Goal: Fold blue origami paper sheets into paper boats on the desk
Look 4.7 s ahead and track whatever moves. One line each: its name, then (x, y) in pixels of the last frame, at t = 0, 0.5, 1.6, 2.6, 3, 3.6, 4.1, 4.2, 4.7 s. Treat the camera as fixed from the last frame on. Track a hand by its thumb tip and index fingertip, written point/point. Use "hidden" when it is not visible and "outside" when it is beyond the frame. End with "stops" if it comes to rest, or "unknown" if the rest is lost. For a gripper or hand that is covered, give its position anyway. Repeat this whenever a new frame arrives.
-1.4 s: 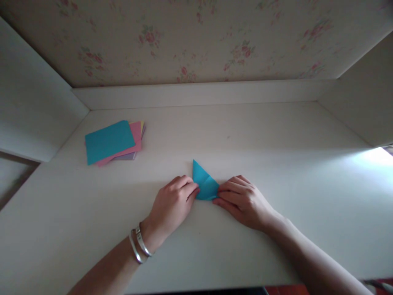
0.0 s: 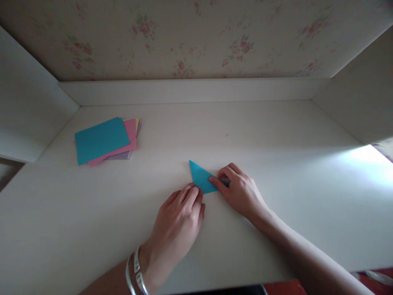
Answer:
folded blue origami paper: (203, 179) (205, 178) (206, 188) (201, 191) (199, 193) (202, 180) stops
left hand: (200, 205)/(204, 194) (201, 204)/(206, 192) (198, 194)/(201, 190) (193, 195)/(194, 173) (191, 194)/(194, 192) (202, 188)/(191, 163) (205, 187)/(198, 167) (204, 187)/(198, 167) (202, 184)/(203, 167)
right hand: (212, 178)/(218, 181) (208, 188)/(216, 169) (214, 187)/(211, 179) (209, 186)/(210, 173) (212, 180)/(213, 171) (209, 193)/(204, 184) (204, 199)/(203, 175) (205, 197)/(203, 173) (206, 196)/(205, 172)

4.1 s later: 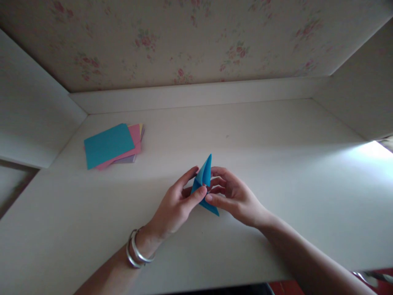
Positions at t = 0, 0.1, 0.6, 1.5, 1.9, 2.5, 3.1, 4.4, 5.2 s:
folded blue origami paper: (204, 184) (204, 183) (206, 182) (209, 198) (208, 195) (210, 196) (210, 197) (208, 197) (213, 187)
left hand: (206, 186)/(200, 168) (206, 186)/(200, 168) (204, 183)/(204, 167) (208, 190)/(220, 190) (206, 190)/(218, 190) (209, 195)/(217, 177) (206, 193)/(215, 179) (205, 191)/(213, 178) (214, 207)/(210, 172)
right hand: (206, 198)/(205, 175) (207, 195)/(204, 174) (208, 194)/(206, 172) (212, 179)/(212, 162) (211, 182)/(211, 162) (209, 189)/(209, 165) (209, 191)/(210, 164) (212, 188)/(209, 169) (215, 191)/(215, 168)

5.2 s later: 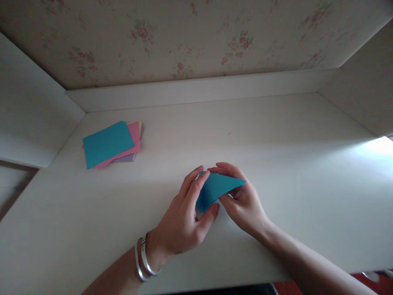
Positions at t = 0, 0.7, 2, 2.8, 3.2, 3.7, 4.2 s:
folded blue origami paper: (215, 187) (218, 198) (217, 186) (212, 194) (214, 200) (213, 202) (216, 193)
left hand: (216, 208)/(212, 172) (205, 182)/(205, 177) (203, 181)/(202, 178) (205, 184)/(203, 175) (207, 186)/(207, 178) (209, 188)/(210, 181) (206, 183)/(207, 177)
right hand: (217, 191)/(217, 167) (221, 190)/(214, 177) (223, 182)/(214, 185) (216, 181)/(212, 174) (212, 178)/(210, 180) (211, 179)/(211, 186) (217, 172)/(216, 179)

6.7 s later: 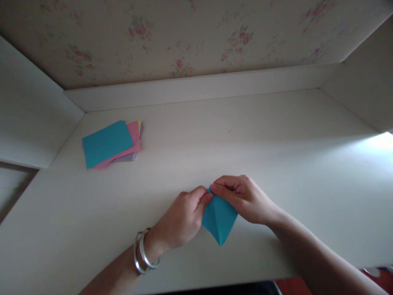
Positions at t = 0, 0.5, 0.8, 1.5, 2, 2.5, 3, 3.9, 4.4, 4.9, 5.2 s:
folded blue origami paper: (219, 215) (220, 201) (220, 198) (211, 190) (207, 191) (205, 190) (206, 190) (209, 198) (210, 199) (208, 202) (207, 199)
left hand: (212, 195)/(205, 210) (217, 215)/(216, 184) (214, 203)/(216, 192) (204, 187)/(208, 188) (198, 176)/(194, 194) (195, 174)/(192, 192) (198, 178)/(195, 192) (202, 180)/(207, 180) (204, 183)/(207, 179) (200, 178)/(202, 181) (196, 176)/(199, 177)
right hand: (211, 186)/(216, 200) (217, 173)/(211, 172) (217, 174)/(209, 171) (221, 187)/(206, 189) (218, 219)/(205, 187) (213, 209)/(208, 188) (214, 185)/(211, 190) (209, 186)/(218, 196) (207, 182)/(213, 189) (208, 188)/(211, 189) (210, 182)/(208, 181)

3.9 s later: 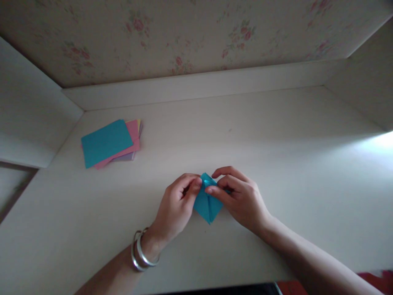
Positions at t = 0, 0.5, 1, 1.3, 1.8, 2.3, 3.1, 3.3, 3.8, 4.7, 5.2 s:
folded blue origami paper: (208, 199) (210, 199) (207, 203) (207, 199) (211, 201) (207, 196) (212, 191) (219, 174) (218, 177) (215, 182) (214, 185)
left hand: (201, 180)/(206, 180) (203, 183)/(206, 179) (199, 178)/(201, 181) (196, 176)/(198, 177) (204, 184)/(206, 179) (197, 178)/(199, 177) (202, 181)/(199, 171) (206, 185)/(202, 187) (203, 183)/(202, 184) (209, 182)/(210, 175) (208, 185)/(211, 185)
right hand: (208, 186)/(218, 196) (207, 183)/(213, 190) (207, 189)/(211, 190) (209, 183)/(208, 181) (210, 183)/(214, 178) (214, 179)/(209, 175) (212, 176)/(210, 175) (222, 164)/(222, 160) (222, 166)/(222, 162) (218, 173)/(220, 171) (220, 170)/(220, 171)

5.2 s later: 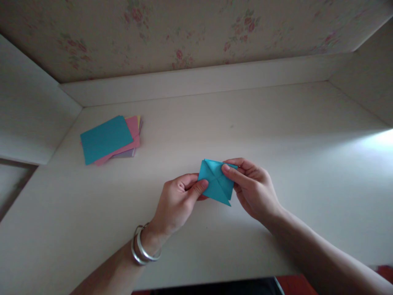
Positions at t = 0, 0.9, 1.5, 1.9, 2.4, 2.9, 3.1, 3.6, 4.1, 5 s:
folded blue origami paper: (217, 181) (209, 174) (211, 180) (212, 180) (214, 190) (219, 194) (214, 190) (214, 193) (213, 194) (210, 197)
left hand: (211, 181)/(213, 181) (200, 181)/(204, 178) (207, 182)/(208, 175) (203, 181)/(208, 170) (201, 184)/(211, 178) (206, 193)/(215, 192) (204, 183)/(209, 175) (212, 191)/(211, 182) (211, 186)/(213, 181) (212, 186)/(217, 184)
right hand: (223, 166)/(222, 167) (232, 170)/(218, 177) (218, 183)/(216, 187) (222, 169)/(219, 185) (225, 182)/(215, 177) (231, 186)/(225, 189) (221, 184)/(214, 174) (217, 186)/(212, 183) (215, 182)/(210, 183) (211, 188)/(205, 185)

